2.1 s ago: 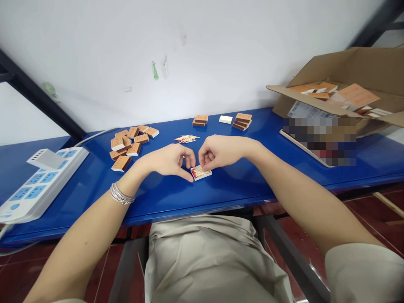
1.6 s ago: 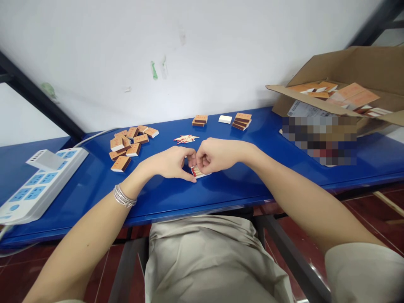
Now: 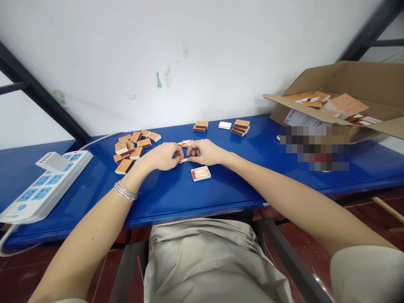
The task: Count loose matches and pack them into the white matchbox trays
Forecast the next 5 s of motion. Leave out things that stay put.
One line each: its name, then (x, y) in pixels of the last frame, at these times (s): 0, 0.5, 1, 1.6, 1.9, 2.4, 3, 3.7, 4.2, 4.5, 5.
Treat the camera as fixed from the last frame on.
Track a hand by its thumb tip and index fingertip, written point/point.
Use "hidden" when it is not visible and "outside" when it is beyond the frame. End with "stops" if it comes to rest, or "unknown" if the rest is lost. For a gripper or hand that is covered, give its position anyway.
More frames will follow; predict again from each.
white matchbox tray: (201, 173) (201, 173) (201, 173) (201, 173) (201, 173) (201, 173) (200, 174) (200, 172) (199, 169) (198, 165) (177, 139)
small bunch of matches: (184, 160) (186, 160) (187, 160) (190, 158) (196, 163) (198, 170) hidden hidden hidden hidden hidden
left hand: (180, 159)/(182, 161) (184, 161)/(183, 161) (184, 161)/(184, 162) (188, 159)/(186, 161) (195, 165)/(193, 167) (194, 160)/(193, 163) (201, 180)/(197, 168) (199, 179)/(197, 169) (199, 177)/(195, 167) (198, 172)/(195, 164) (179, 143)/(174, 140)
right hand: (188, 161)/(188, 158) (191, 162)/(192, 162) (191, 162)/(192, 162) (194, 159)/(195, 162) (204, 163)/(203, 165) (209, 170)/(209, 173) (210, 167)/(208, 170) (216, 138)/(215, 136) (204, 130)/(206, 117) (201, 128)/(200, 119) (201, 134)/(197, 123)

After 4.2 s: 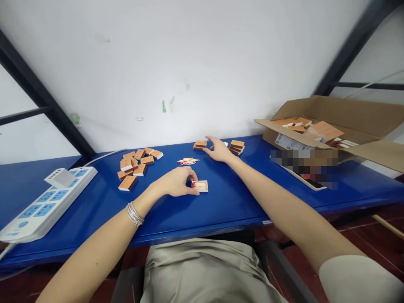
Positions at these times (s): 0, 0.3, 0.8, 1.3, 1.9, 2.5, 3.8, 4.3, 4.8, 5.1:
white matchbox tray: (200, 186) (199, 183) (179, 157) (181, 159) hidden hidden hidden hidden hidden hidden
orange matchbox sleeve: (201, 144) (199, 144) (200, 146) (193, 153) (185, 156) (216, 132) (239, 141) stops
red-tipped match: hidden hidden hidden hidden hidden hidden hidden hidden (194, 169) (196, 177)
left hand: (200, 194)/(196, 184) (199, 189)/(196, 181) (181, 161)/(176, 158) (183, 164)/(179, 159) (188, 164)/(183, 149) (187, 164)/(187, 153) (177, 167)/(176, 161) (180, 170)/(178, 169) stops
right hand: (204, 149)/(206, 138) (201, 147)/(200, 138) (202, 153)/(198, 143) (197, 158)/(193, 149) (189, 164)/(187, 152) (218, 139)/(218, 130) (199, 156)/(199, 154) (197, 164)/(195, 164) (200, 168)/(199, 170) (198, 166)/(196, 165)

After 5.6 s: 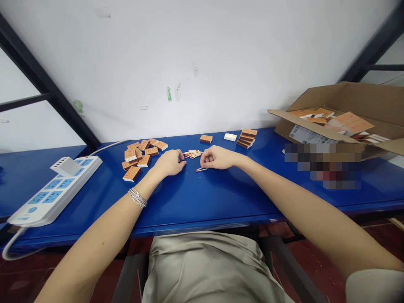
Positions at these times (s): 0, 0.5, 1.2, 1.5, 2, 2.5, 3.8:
red-tipped match: hidden hidden (200, 159) (200, 165) (201, 168) (201, 168) hidden
left hand: (184, 162)/(183, 160) (184, 163)/(183, 161) (203, 172)/(204, 171) (194, 155)/(193, 157) (186, 159)/(186, 158) (184, 159)/(186, 160) (191, 161)/(192, 162)
right hand: (203, 165)/(203, 167) (200, 156)/(199, 156) (204, 159)/(203, 159) (205, 165)/(206, 165) (199, 156)/(197, 156) (202, 154)/(201, 156) (201, 158)/(199, 157)

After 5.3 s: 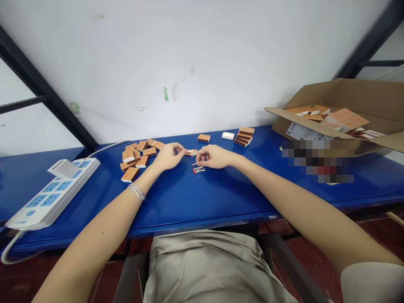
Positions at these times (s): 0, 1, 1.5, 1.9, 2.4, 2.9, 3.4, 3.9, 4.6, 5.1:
left hand: (186, 152)/(185, 153) (184, 155)/(184, 154) (184, 155)/(184, 155) (183, 156)/(184, 155) (183, 156)/(184, 155) (184, 156)/(184, 155) (183, 156)/(184, 155) (183, 156)/(184, 155) (187, 158)/(184, 158) (193, 163)/(188, 163)
right hand: (199, 164)/(198, 164) (200, 154)/(198, 155) (201, 157)/(199, 157) (200, 155)/(197, 155) (201, 156)/(199, 156) (201, 159)/(200, 160) (200, 153)/(197, 153) stops

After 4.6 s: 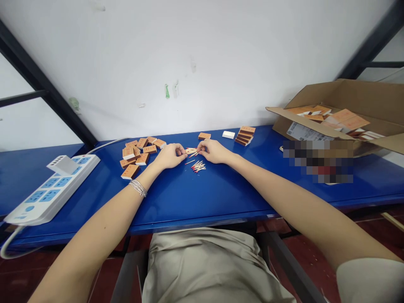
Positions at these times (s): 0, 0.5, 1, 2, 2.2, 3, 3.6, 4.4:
left hand: (187, 156)/(185, 156) (194, 161)/(188, 161) (185, 156)/(183, 156) (185, 156)/(183, 157) (185, 157)/(183, 157) (179, 153)/(181, 151) (185, 153)/(186, 153) (187, 154)/(187, 154)

